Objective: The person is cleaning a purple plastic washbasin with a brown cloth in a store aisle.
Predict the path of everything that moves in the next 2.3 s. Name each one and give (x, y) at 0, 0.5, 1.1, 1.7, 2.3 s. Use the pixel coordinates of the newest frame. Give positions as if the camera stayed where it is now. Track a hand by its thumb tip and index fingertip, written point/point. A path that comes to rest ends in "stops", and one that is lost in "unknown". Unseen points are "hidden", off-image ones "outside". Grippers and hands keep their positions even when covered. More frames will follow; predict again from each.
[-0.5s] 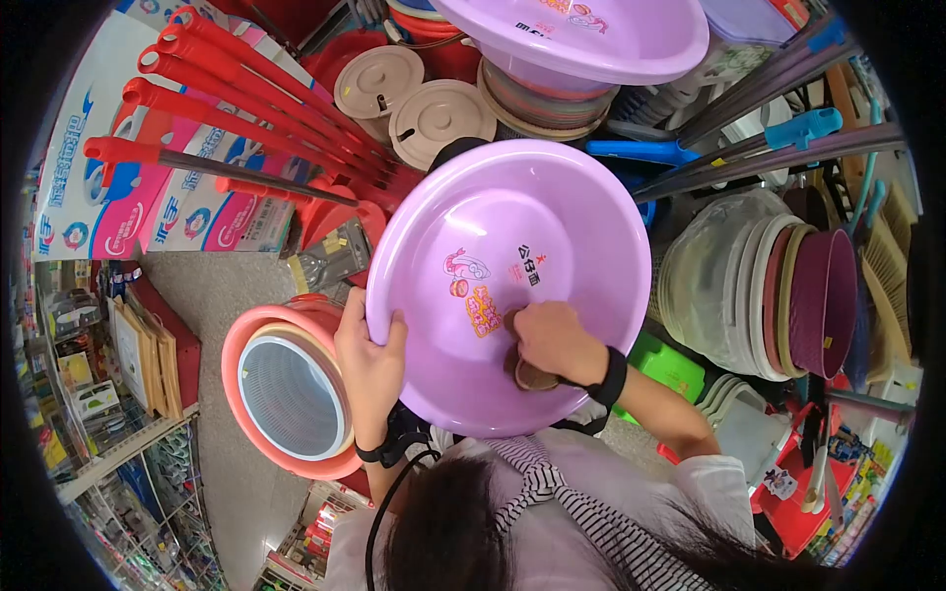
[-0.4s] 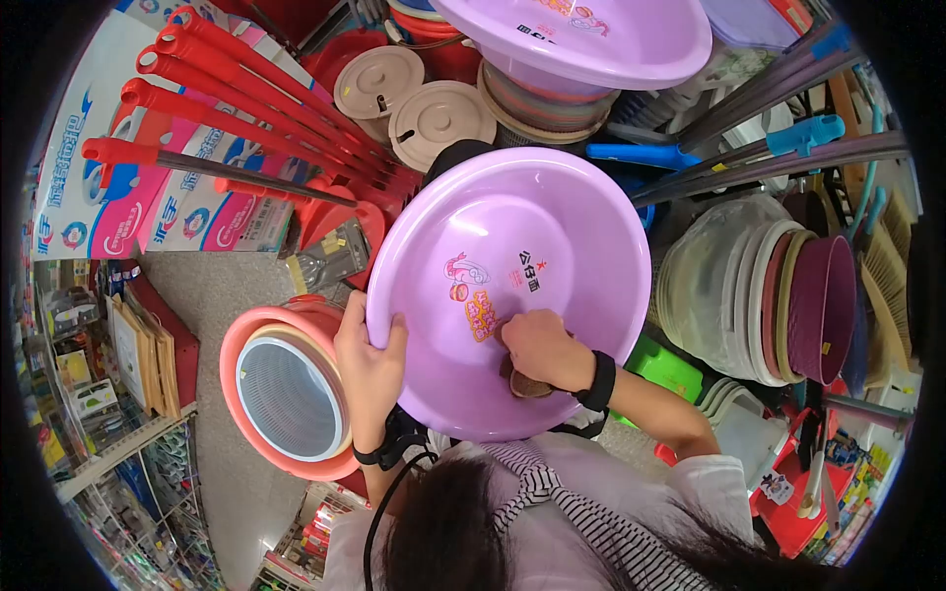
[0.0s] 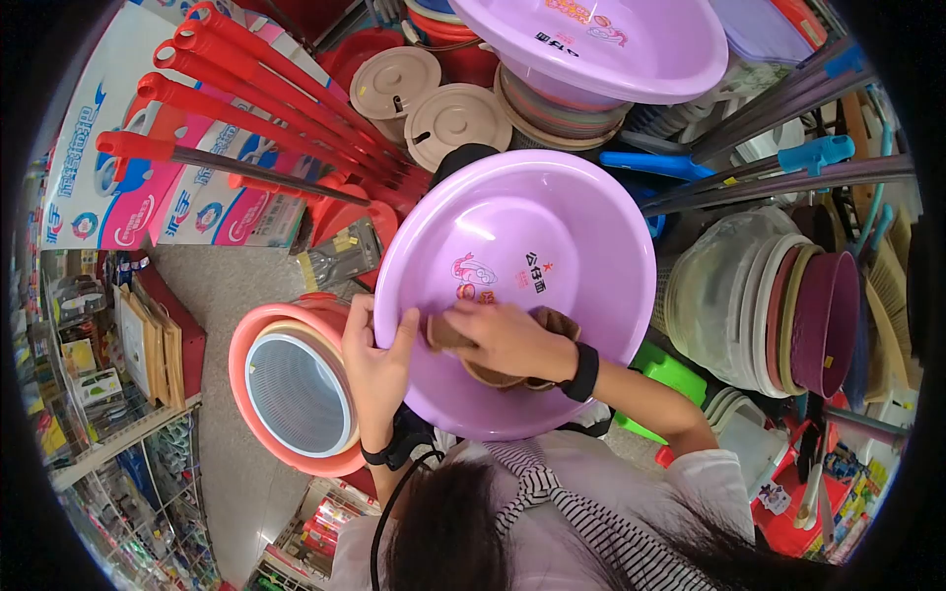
purple plastic washbasin: (516, 294) (516, 274) (511, 270) (516, 278) (515, 278)
brown cloth: (498, 352) (500, 297) (503, 304) (523, 291) (501, 306)
left hand: (413, 316)/(397, 310) (422, 338)/(390, 302) (403, 309)/(364, 236) (409, 313)/(378, 241) (412, 310)/(386, 235)
right hand: (459, 353)/(460, 329) (446, 281)/(448, 228) (478, 264)/(460, 246) (502, 237)/(489, 226) (471, 262)/(457, 229)

